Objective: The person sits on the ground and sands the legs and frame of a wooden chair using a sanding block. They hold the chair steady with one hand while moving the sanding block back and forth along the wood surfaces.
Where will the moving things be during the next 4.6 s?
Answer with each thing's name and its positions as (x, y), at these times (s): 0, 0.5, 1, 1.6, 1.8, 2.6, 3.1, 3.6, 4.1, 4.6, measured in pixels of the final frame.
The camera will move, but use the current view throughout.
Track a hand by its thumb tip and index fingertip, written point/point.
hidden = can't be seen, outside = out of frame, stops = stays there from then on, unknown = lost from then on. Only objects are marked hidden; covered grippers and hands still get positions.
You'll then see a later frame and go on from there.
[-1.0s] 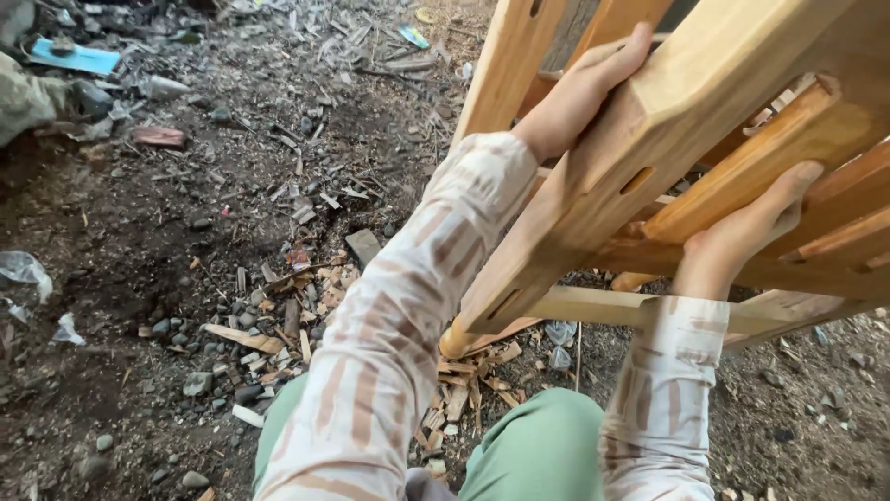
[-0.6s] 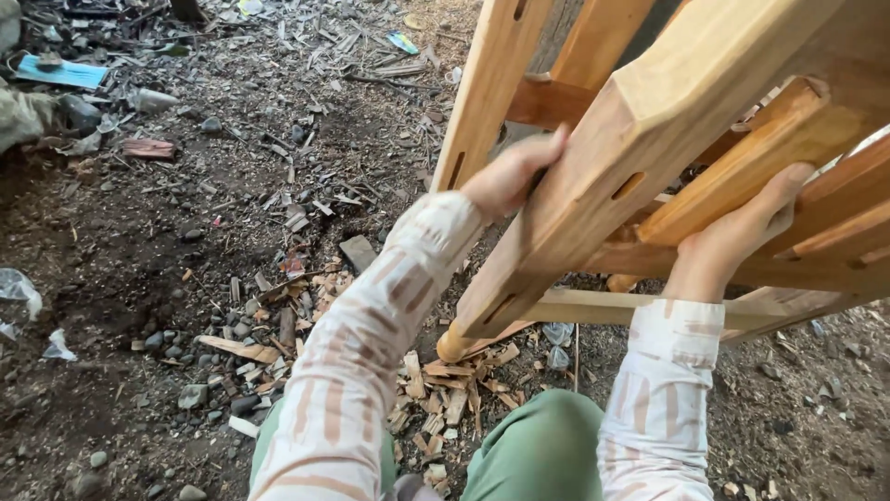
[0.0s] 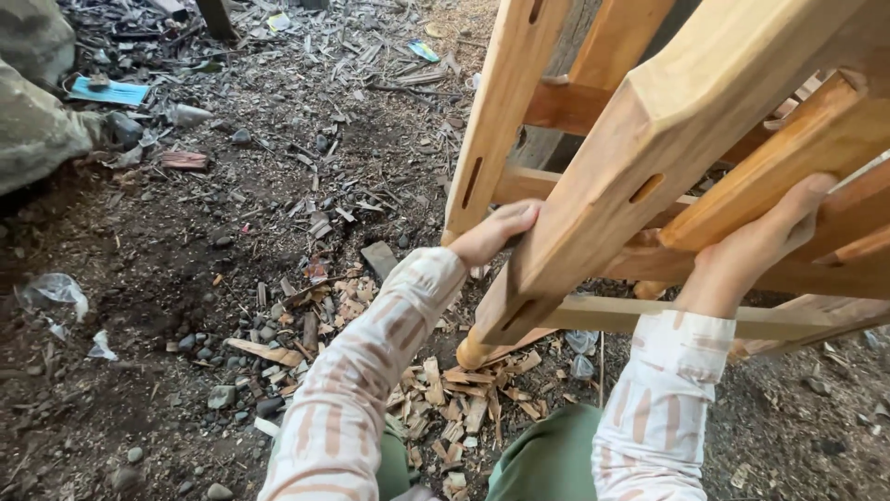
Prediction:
dark sanding block: (513, 239) (542, 205) (578, 147) (574, 149) (573, 149) hidden hidden hidden hidden hidden
left hand: (538, 208)/(559, 209) (564, 156)/(577, 194) (607, 84)/(650, 107) (564, 150)/(594, 171) (588, 92)/(635, 112) (538, 207)/(558, 222) (551, 224)/(561, 244) (546, 227)/(549, 249) (539, 235)/(535, 258) (530, 228)/(543, 258)
right hand: (824, 188)/(821, 180) (816, 187)/(798, 156) (817, 193)/(802, 161) (816, 192)/(801, 163) (808, 193)/(797, 165) (810, 191)/(770, 192) (785, 186)/(757, 191) (805, 188)/(761, 206) (811, 191)/(793, 168) (811, 192)/(797, 167)

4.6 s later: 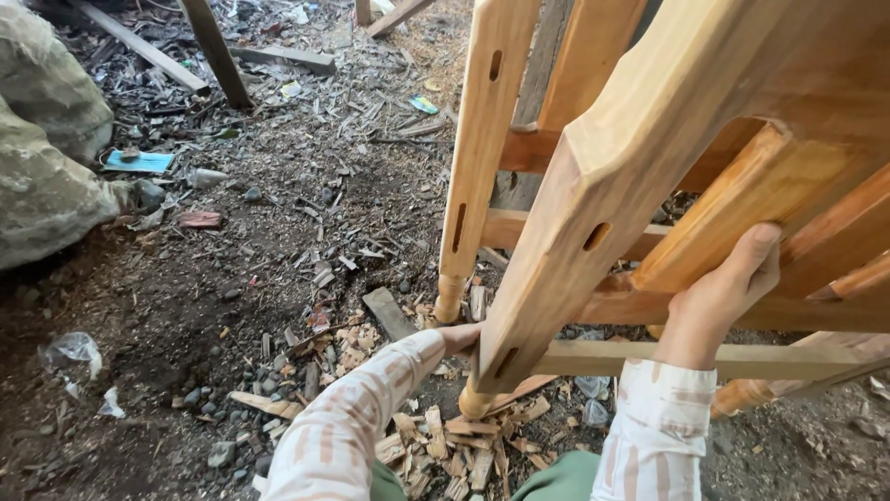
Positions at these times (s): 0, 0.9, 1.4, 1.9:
dark sanding block: hidden (486, 279) (492, 302) (498, 273)
left hand: (509, 275)/(530, 304) (482, 293)/(491, 289) (505, 277)/(523, 294) (493, 253)/(528, 271)

